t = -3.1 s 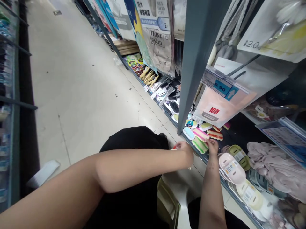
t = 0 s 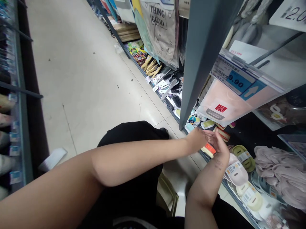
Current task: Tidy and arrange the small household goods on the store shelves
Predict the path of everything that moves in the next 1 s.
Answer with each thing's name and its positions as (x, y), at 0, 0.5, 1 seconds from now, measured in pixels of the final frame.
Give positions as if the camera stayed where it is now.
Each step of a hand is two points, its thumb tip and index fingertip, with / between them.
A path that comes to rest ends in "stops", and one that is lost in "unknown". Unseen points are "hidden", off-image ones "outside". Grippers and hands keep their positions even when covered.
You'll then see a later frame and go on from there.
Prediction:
red and cream scrub brush: (209, 149) (182, 152) (179, 152)
left hand: (196, 145)/(202, 141) (183, 159)/(185, 156) (184, 168)/(185, 165)
right hand: (214, 129)/(203, 132) (204, 143)/(204, 141) (199, 145)/(198, 141)

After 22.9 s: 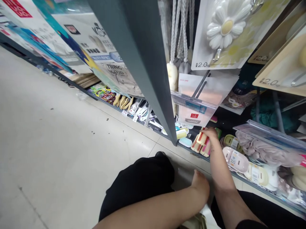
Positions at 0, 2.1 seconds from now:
magenta and cream scrub brush: (214, 119) (213, 132)
left hand: (201, 197)/(205, 183) (207, 204)/(212, 185)
right hand: (201, 131)/(207, 130) (211, 130)/(222, 131)

